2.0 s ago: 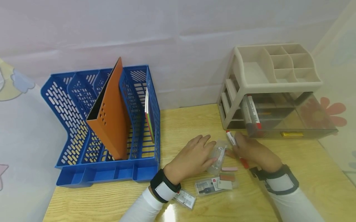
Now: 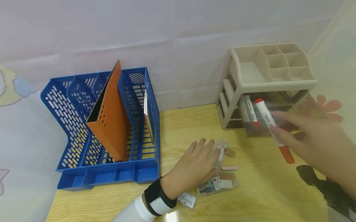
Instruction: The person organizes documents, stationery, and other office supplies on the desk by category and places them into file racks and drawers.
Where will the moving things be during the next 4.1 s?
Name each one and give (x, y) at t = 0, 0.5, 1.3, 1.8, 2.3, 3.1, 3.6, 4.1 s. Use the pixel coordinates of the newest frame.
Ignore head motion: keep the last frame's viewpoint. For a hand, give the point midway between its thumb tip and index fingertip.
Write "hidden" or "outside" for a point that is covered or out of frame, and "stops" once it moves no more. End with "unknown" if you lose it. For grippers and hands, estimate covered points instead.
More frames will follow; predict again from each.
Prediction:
white marker with red cap: (274, 129) (285, 114) (264, 111) (258, 112) stops
left hand: (223, 160) (219, 162) (218, 155) (217, 154) (214, 151) (217, 167) (213, 168) (208, 165)
right hand: (274, 124) (283, 109) (267, 111) (266, 108) (296, 112) (303, 141) (303, 136) (302, 127)

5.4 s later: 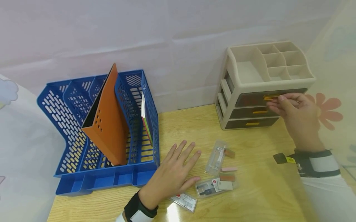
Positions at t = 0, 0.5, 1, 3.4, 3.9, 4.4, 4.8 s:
translucent drawer with yellow handle: (258, 112) (258, 112) (258, 112) (266, 122) (267, 126) (259, 127) (259, 127)
right hand: (285, 99) (284, 98) (284, 98) (285, 134) (288, 140) (260, 150) (237, 155)

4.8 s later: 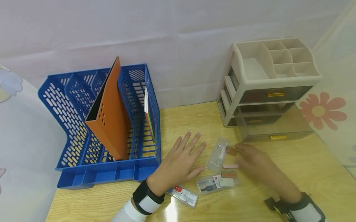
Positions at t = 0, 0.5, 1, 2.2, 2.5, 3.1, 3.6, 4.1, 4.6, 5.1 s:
brown eraser: (231, 150) hidden hidden (255, 122) (254, 116) (248, 119) (247, 118) (249, 120) stops
right hand: (240, 153) (231, 151) (229, 152) (259, 125) (258, 118) (252, 122) (250, 119) (254, 122) (233, 145) (224, 164)

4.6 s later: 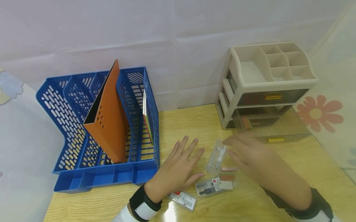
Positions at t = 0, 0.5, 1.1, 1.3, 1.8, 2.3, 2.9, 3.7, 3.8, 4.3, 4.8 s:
pink eraser: (229, 169) (227, 169) (224, 169) (224, 169) hidden hidden (220, 159) (246, 144) (251, 141) (267, 125) (261, 122)
right hand: (231, 147) (223, 166) (224, 171) (224, 171) (226, 171) (220, 169) (221, 159) (243, 145) (247, 142) (266, 125) (262, 123)

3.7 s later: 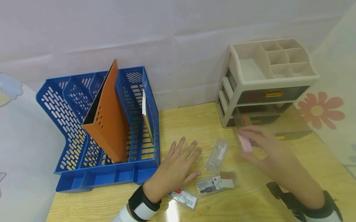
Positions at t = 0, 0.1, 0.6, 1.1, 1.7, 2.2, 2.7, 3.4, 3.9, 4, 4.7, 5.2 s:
pink eraser: (245, 143) (250, 140) (267, 123) (262, 120) stops
right hand: (243, 144) (247, 140) (267, 123) (263, 121) (258, 119) (256, 120) (258, 117) (250, 139) (229, 174) (228, 178) (229, 180) (227, 175)

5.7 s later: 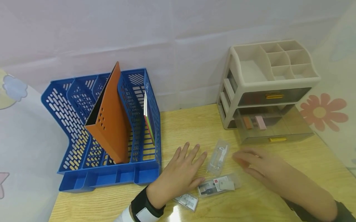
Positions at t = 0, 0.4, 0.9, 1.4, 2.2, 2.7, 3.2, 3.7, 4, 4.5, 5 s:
white eraser: (227, 185) (227, 185) (227, 185) (227, 185) (227, 185) (227, 185) (227, 185) (226, 186) (224, 187) (231, 177) (240, 166)
right hand: (244, 164) (266, 139) (271, 124) (266, 115) (271, 120) (266, 132) (233, 171) (230, 189) (228, 190) (230, 184) (244, 167)

